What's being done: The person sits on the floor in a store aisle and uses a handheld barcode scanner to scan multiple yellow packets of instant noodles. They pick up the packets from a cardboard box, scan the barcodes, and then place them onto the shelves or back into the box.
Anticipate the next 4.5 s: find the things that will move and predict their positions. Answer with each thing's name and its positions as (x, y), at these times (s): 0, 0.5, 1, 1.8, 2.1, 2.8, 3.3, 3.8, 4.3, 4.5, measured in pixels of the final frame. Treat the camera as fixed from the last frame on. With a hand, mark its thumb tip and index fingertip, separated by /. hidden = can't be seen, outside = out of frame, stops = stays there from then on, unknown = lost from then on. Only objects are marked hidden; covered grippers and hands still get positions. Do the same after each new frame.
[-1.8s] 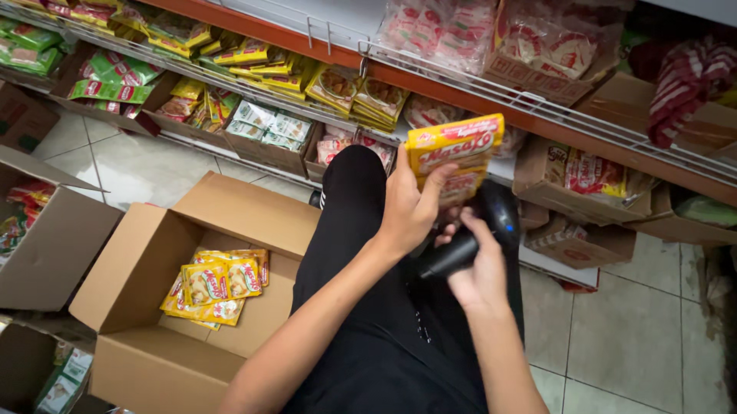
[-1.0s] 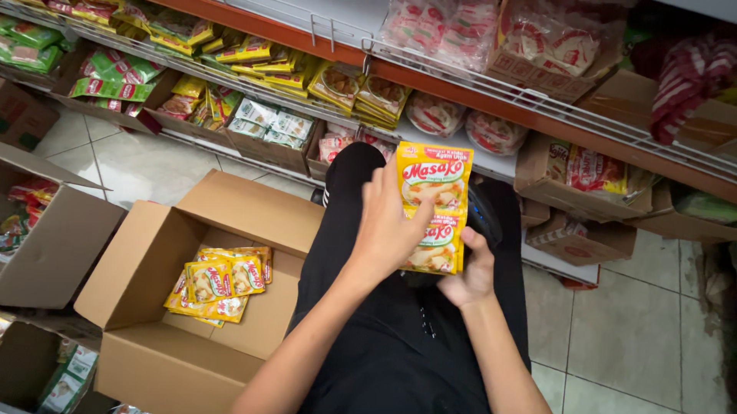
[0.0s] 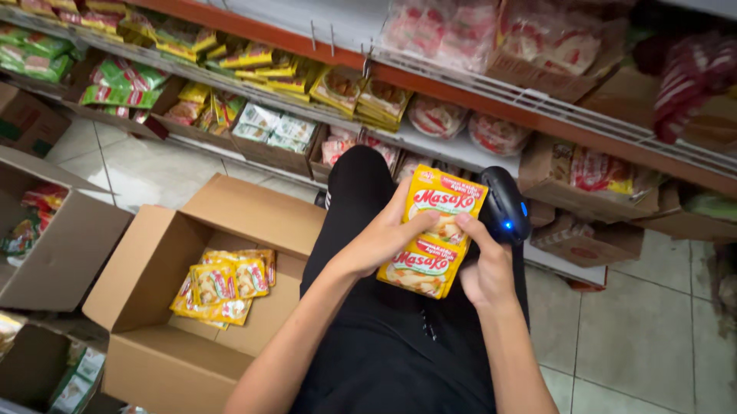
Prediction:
black handheld barcode scanner: (502, 209) (606, 114) outside outside outside outside outside outside (285, 245) (271, 258)
yellow Masako sachet strip: (432, 232) (493, 136) outside outside outside outside outside hidden hidden hidden
left hand: (436, 215)/(433, 179) (470, 153)/(470, 69) outside unknown
right hand: (462, 218)/(469, 192) (542, 109)/(520, 83) outside outside outside outside outside (669, 8)/outside (280, 215)/(271, 247) (267, 222)/(258, 263)

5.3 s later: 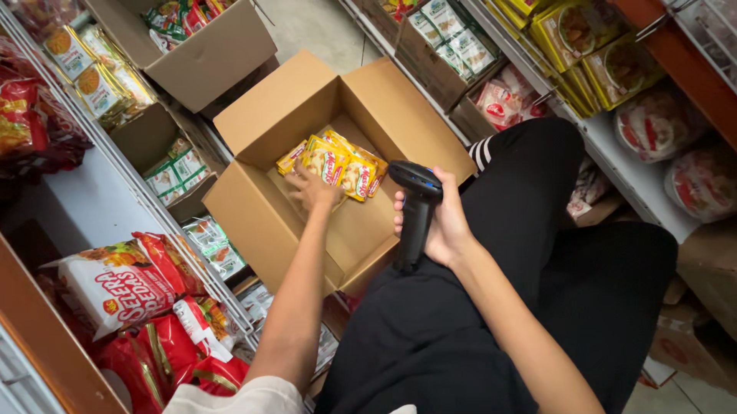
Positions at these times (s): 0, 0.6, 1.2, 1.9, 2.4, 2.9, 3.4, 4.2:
black handheld barcode scanner: (415, 201) (408, 205) (412, 204) (575, 205) (628, 245) (623, 230) (628, 250) (634, 295)
yellow Masako sachet strip: (339, 167) (331, 165) (339, 167) (537, 157) (557, 217) (517, 271) (523, 287) (535, 324)
left hand: (341, 191)/(297, 160) (363, 195)/(363, 163) (347, 186)/(344, 165) (541, 162)/(557, 129) (548, 210)/(547, 183) (536, 214)/(550, 220) (548, 217)/(559, 243) (563, 298)/(572, 278)
right hand: (439, 166)/(401, 197) (432, 169)/(395, 198) (437, 171)/(399, 199) (594, 185)/(559, 184) (625, 225)/(602, 210) (574, 240)/(584, 227) (593, 265)/(586, 247) (581, 328)/(588, 287)

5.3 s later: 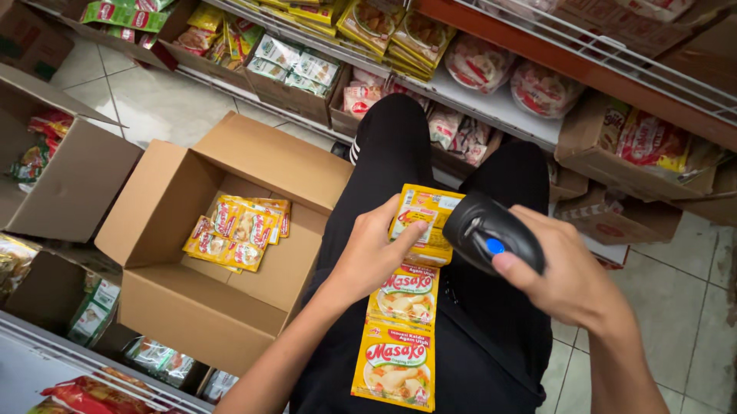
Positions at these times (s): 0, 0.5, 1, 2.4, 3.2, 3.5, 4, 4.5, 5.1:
black handheld barcode scanner: (493, 236) (485, 249) (476, 248) (544, 212) (501, 233) (479, 235) (507, 233) (496, 226) (527, 211)
yellow Masako sachet strip: (407, 293) (406, 292) (404, 290) (445, 199) (424, 226) (423, 214) (426, 214) (429, 221) (421, 231)
left hand: (424, 223)/(424, 206) (424, 223)/(422, 211) (423, 217)/(421, 200) (435, 212)/(441, 184) (435, 205)/(438, 181) (433, 195)/(435, 170) (430, 191)/(434, 155) (443, 219)/(447, 175) (430, 211)/(427, 197)
right hand: (499, 259)/(499, 231) (486, 277)/(498, 248) (487, 281)/(495, 249) (626, 198)/(526, 171) (497, 257)/(508, 239) (475, 268)/(493, 237) (535, 252)/(492, 199) (539, 219)/(472, 226) (558, 219)/(522, 220)

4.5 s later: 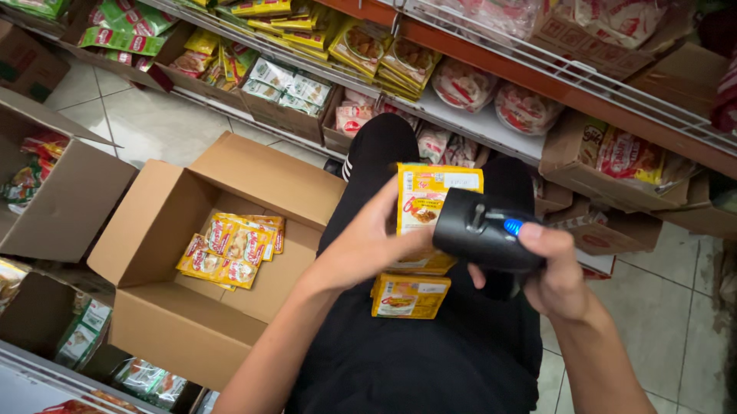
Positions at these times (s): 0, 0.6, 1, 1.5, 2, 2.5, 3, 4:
black handheld barcode scanner: (488, 235) (517, 220) (506, 246) (497, 267) (509, 266) (531, 232) (513, 262) (496, 278)
yellow Masako sachet strip: (424, 230) (416, 239) (418, 240) (417, 242) (428, 227) (427, 249) (424, 232) (426, 225)
left hand: (437, 227)/(441, 186) (424, 220)/(422, 206) (432, 221)/(430, 204) (436, 221)/(434, 204) (428, 223)/(432, 184) (441, 240)/(444, 225) (439, 232)/(441, 214) (440, 228)/(443, 207)
right hand: (529, 228)/(465, 235) (547, 227)/(513, 229) (497, 267)/(517, 246) (500, 301)/(511, 260) (551, 268)/(484, 239) (576, 233)/(511, 234) (514, 295)/(525, 263) (498, 317)/(510, 277)

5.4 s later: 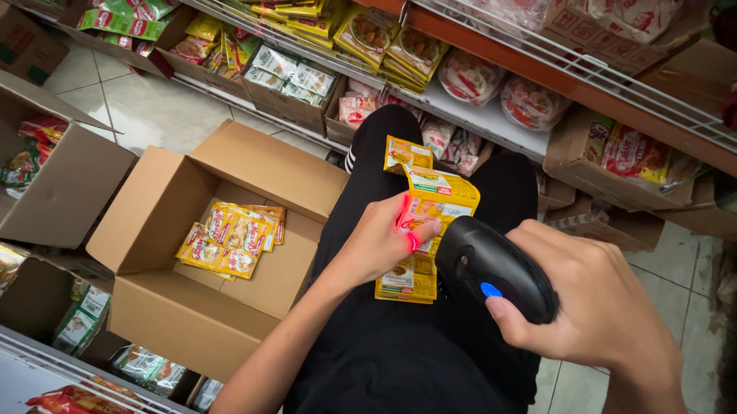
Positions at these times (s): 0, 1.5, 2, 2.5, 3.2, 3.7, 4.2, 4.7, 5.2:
black handheld barcode scanner: (495, 269) (516, 224) (512, 250) (490, 280) (503, 247) (514, 234) (513, 271) (492, 293) (493, 291)
yellow Masako sachet strip: (427, 219) (424, 223) (424, 241) (424, 237) (428, 236) (430, 237) (428, 231) stops
left hand: (439, 225)/(440, 203) (436, 240)/(445, 224) (433, 231)/(435, 203) (435, 226)/(438, 202) (440, 258)/(443, 184) (439, 240)/(446, 224) (435, 241)/(437, 210) stops
right hand: (495, 306)/(513, 266) (567, 218)/(493, 223) (507, 278)/(520, 250) (489, 320)/(510, 275) (538, 252)/(494, 258) (543, 239)/(503, 243) (509, 303)/(525, 268) (494, 333)/(508, 279) (497, 330)/(509, 277)

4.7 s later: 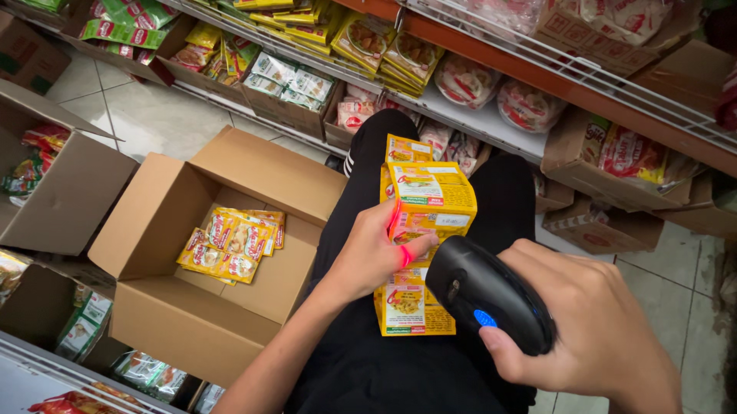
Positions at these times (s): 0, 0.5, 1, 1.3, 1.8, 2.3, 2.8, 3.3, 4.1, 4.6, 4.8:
black handheld barcode scanner: (489, 294) (491, 292) (486, 283) (503, 256) (497, 250) (497, 267) (483, 284) (487, 273) (506, 256) (481, 253) (493, 265)
left hand: (434, 241)/(435, 209) (434, 238)/(434, 208) (420, 242)/(430, 186) (430, 255)/(436, 225) (430, 243)/(435, 218) (428, 237)/(430, 213) (431, 236)/(432, 214) (427, 237)/(429, 193) (426, 263)/(429, 218) (426, 236)/(433, 212) (428, 235)/(432, 217)
right hand: (492, 335)/(506, 281) (495, 332)/(506, 279) (515, 309)/(462, 264) (543, 264)/(485, 256) (509, 274)/(487, 239) (492, 298)/(508, 264) (483, 322)/(497, 275) (493, 312)/(487, 264) (545, 268)/(491, 253) (489, 282)/(486, 255) (488, 297)/(503, 266)

